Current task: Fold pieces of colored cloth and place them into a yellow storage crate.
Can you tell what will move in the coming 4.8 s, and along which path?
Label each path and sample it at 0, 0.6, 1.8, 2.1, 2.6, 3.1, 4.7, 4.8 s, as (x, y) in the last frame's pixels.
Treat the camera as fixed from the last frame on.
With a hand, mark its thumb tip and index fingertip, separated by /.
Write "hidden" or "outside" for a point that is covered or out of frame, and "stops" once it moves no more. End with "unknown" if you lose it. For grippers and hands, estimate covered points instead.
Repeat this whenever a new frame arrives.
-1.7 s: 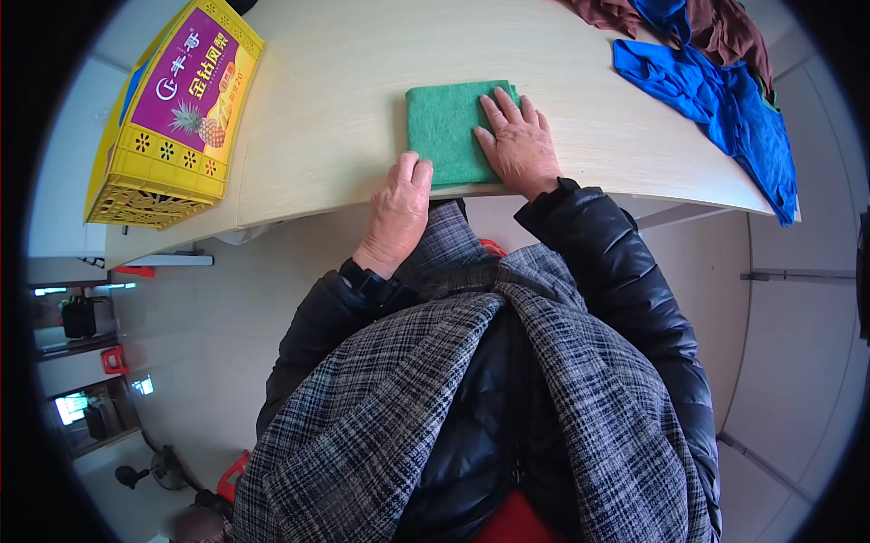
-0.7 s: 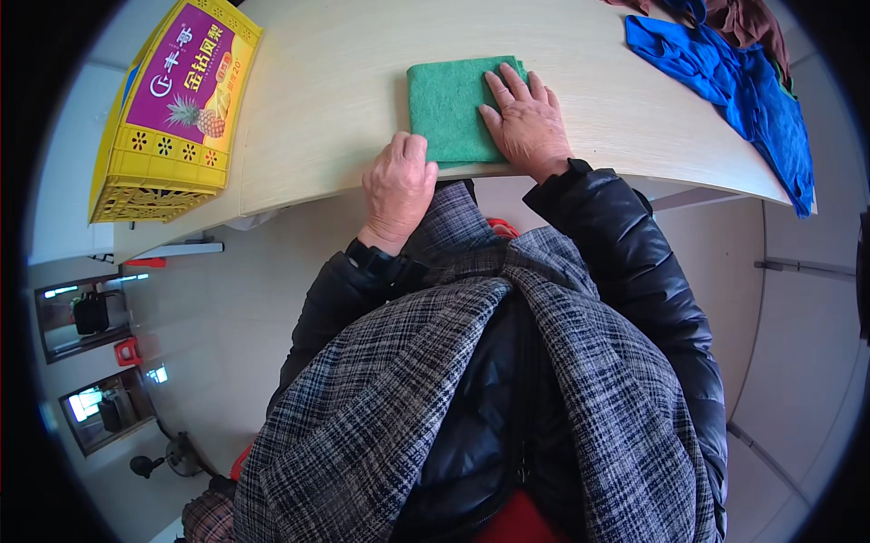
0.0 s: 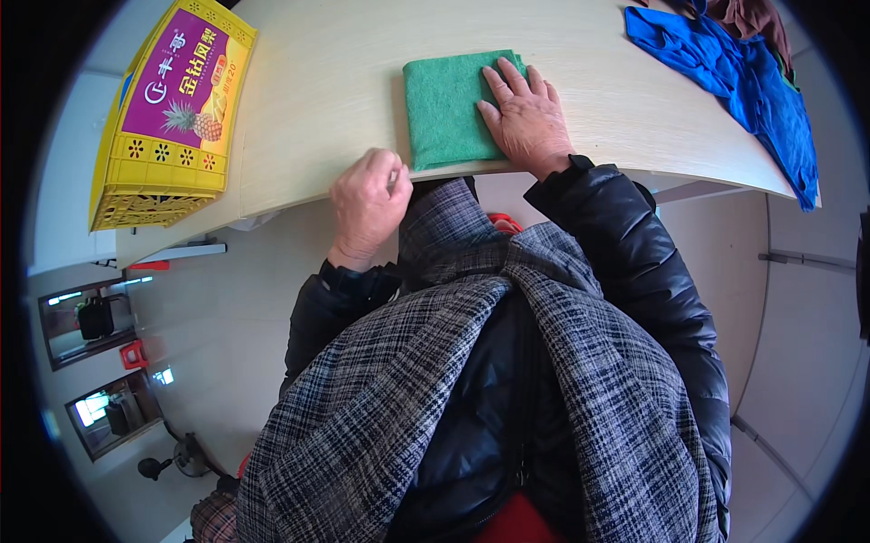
folded green cloth: (461, 109) (461, 109) (461, 109) (464, 105) (452, 102) (329, 77) (410, 91) (404, 85)
left hand: (402, 169)/(396, 159) (446, 146)/(437, 104) (465, 113)/(453, 71) (471, 100)/(460, 65) (507, 151)/(517, 107) (377, 82)/(359, 56) (439, 85)/(427, 55) (441, 89)/(427, 58)
right hand: (483, 104)/(492, 68) (482, 106)/(491, 67) (489, 94)/(498, 59) (487, 116)/(492, 77) (534, 137)/(530, 110) (598, 106)/(597, 95) (445, 83)/(444, 49) (446, 85)/(447, 51)

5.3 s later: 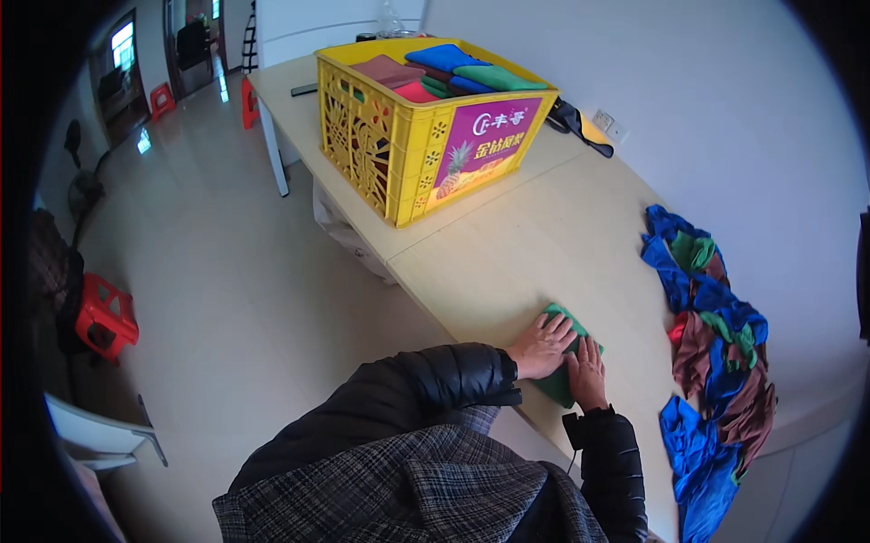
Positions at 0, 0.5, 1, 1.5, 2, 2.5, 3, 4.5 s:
folded green cloth: (561, 354) (561, 354) (558, 354) (556, 355) (481, 365) (376, 197) (430, 70) hidden
left hand: (566, 354)/(574, 330) (564, 350)/(578, 327) (555, 354)/(570, 330) (524, 393)/(539, 374) (459, 360)/(473, 359) (351, 152)/(374, 144) (414, 41)/(421, 47) (519, 368)/(526, 365)
right hand: (572, 353)/(588, 335) (569, 348)/(587, 329) (557, 360)/(581, 345) (565, 350)/(587, 331) (499, 372)/(523, 348) (547, 406)/(562, 384) (543, 407)/(560, 384) (716, 404)/(713, 406)

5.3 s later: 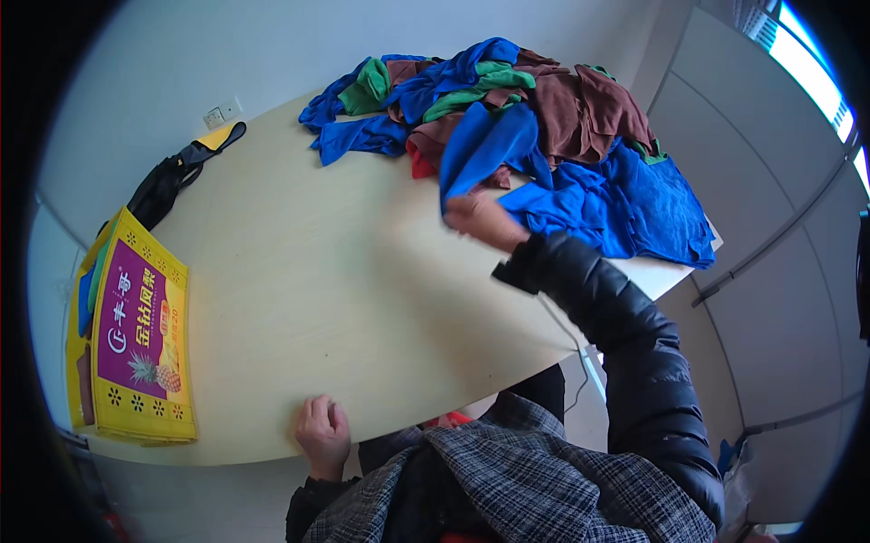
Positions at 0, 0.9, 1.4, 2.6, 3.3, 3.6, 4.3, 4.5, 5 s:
blue cloth: (487, 147) (415, 346) (419, 323) (349, 322) (335, 252) (307, 229) (354, 393) (355, 403) (362, 428)
left hand: (337, 408)/(331, 402) (294, 419)/(295, 411) (360, 294)/(354, 286) (190, 387)/(186, 380) (141, 251)/(142, 246) (109, 291)/(108, 277) (214, 430)/(211, 419) (236, 392)/(240, 379) (346, 368)/(343, 355)
right hand: (449, 220)/(455, 222) (461, 318)/(464, 304) (460, 313)/(458, 304) (471, 276)/(482, 257) (563, 108)/(561, 102) (599, 96)/(592, 85) (574, 324)/(571, 314) (489, 311)/(480, 302) (362, 362)/(344, 339)

